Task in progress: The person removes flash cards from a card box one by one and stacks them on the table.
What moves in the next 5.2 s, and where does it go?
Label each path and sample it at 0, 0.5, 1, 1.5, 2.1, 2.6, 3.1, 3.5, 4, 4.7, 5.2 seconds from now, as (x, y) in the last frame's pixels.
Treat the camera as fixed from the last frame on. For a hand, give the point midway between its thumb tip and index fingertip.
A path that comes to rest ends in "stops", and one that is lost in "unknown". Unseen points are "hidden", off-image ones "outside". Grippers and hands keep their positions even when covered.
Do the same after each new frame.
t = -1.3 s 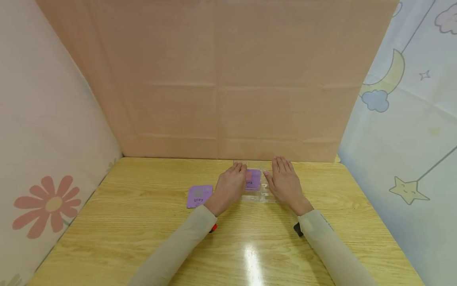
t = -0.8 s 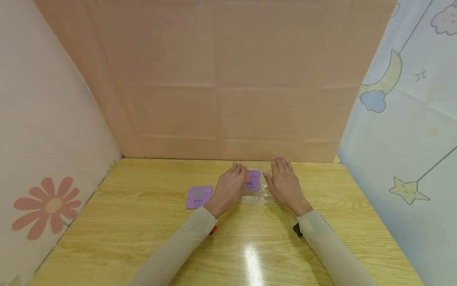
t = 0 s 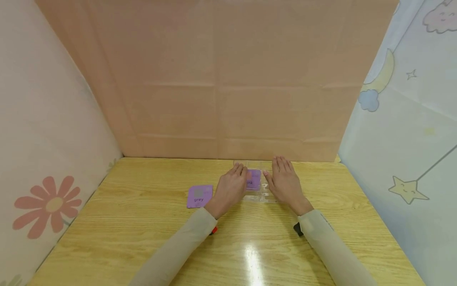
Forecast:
left hand: (250, 174) (250, 175) (251, 177) (249, 177) (248, 177) (248, 176) (246, 174) (245, 171) (246, 170) (241, 165) (238, 168)

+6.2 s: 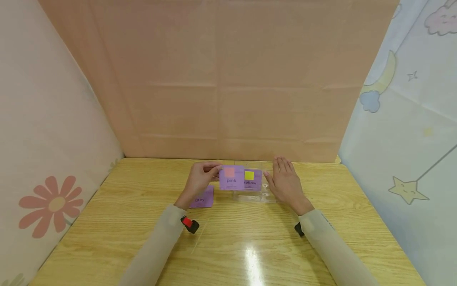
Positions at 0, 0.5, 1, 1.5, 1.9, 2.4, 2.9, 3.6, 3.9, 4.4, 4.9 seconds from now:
purple flash card labeled pink: (232, 178) (225, 178) (218, 179) (214, 182) (210, 186) (205, 191) (201, 193) stops
left hand: (225, 168) (217, 168) (210, 170) (205, 174) (202, 178) (196, 183) (193, 185) (190, 187) stops

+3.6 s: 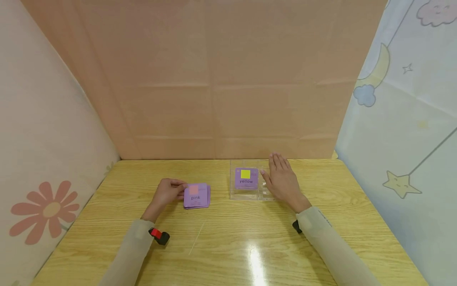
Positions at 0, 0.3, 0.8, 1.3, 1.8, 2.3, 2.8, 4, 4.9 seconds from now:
left hand: (187, 188) (187, 189) (188, 189) (188, 189) (188, 187) (191, 185) (194, 182) (201, 176) (204, 175)

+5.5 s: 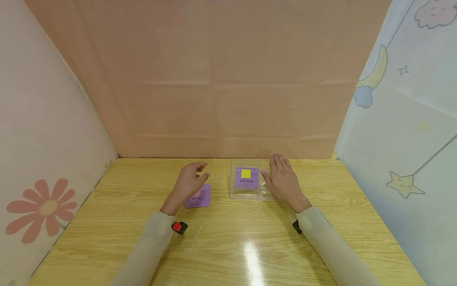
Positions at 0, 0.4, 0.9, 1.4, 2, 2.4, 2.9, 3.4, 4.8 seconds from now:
left hand: (211, 170) (214, 169) (218, 168) (225, 170) (231, 168) (236, 167) (241, 167) (245, 168) (254, 172)

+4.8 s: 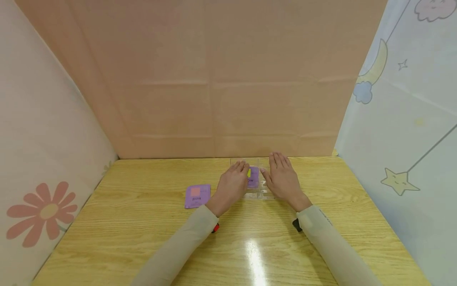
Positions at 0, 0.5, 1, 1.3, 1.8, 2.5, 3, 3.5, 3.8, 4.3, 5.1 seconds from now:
purple flash card labeled yellow: (251, 177) (251, 177) (251, 177) (249, 178) (248, 179) (249, 179) (249, 172) (243, 171) (240, 171) (221, 176) (209, 182)
left hand: (251, 171) (251, 172) (252, 173) (249, 174) (249, 173) (248, 174) (247, 168) (242, 164) (236, 163) (218, 167) (204, 174)

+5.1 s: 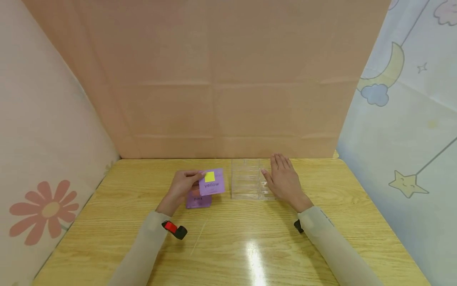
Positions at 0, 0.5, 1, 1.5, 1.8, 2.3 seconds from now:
purple flash card labeled yellow: (211, 182) (204, 187) (201, 191) (198, 193) (198, 195) hidden
left hand: (206, 175) (199, 180) (195, 184) (193, 186) (193, 188) unknown

